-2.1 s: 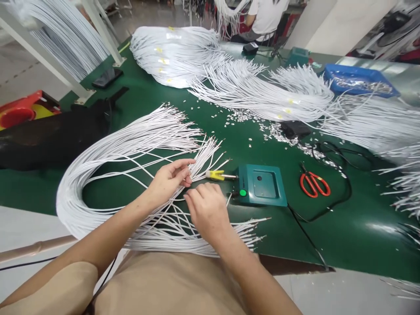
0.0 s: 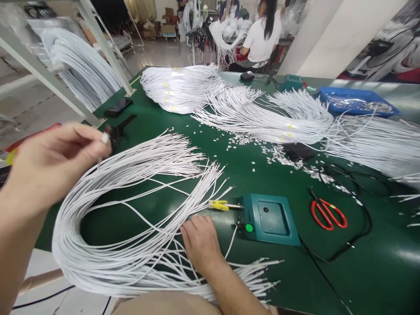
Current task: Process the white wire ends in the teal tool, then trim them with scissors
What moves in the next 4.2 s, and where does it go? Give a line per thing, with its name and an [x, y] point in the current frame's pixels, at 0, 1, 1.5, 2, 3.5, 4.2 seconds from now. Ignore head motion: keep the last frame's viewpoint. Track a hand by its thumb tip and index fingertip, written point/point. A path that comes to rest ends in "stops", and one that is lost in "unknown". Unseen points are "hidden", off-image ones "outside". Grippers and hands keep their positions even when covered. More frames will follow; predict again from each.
single white wire with connector: [106, 137] [205, 209] [204, 206] [204, 205] [197, 205] [182, 210]
left hand: [115, 149]/[111, 144] [205, 216]/[215, 204] [206, 213]/[212, 199] [207, 212]/[208, 199] [199, 210]/[202, 194] [184, 218]/[189, 208]
right hand: [185, 227]/[186, 234] [209, 212]/[206, 219] [207, 207]/[204, 209] [225, 209]/[227, 213] [211, 220]/[213, 210] [176, 258]/[179, 263]

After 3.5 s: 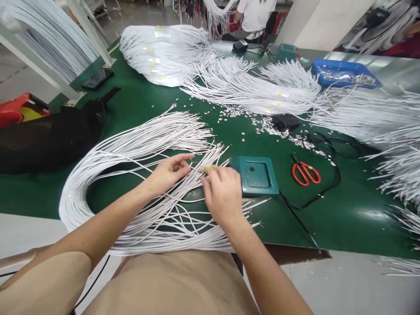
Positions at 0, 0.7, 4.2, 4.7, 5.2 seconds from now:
looped bundle of white wires: [74, 196] [74, 196] hidden hidden [29, 230]
single white wire with connector: [191, 166] [176, 164] hidden hidden hidden
left hand: [193, 169]/[196, 157] [178, 169]/[182, 162] unknown
right hand: [205, 177]/[206, 170] [174, 208]/[177, 213] [211, 136]/[215, 145] [228, 135]/[219, 121] [85, 281]/[97, 217]

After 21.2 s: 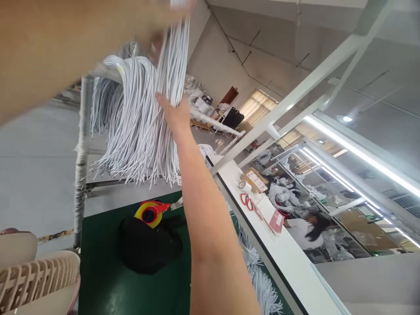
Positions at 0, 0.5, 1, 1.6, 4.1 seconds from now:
right hand: [158, 92]/[173, 91] [196, 252]/[199, 230] outside outside unknown

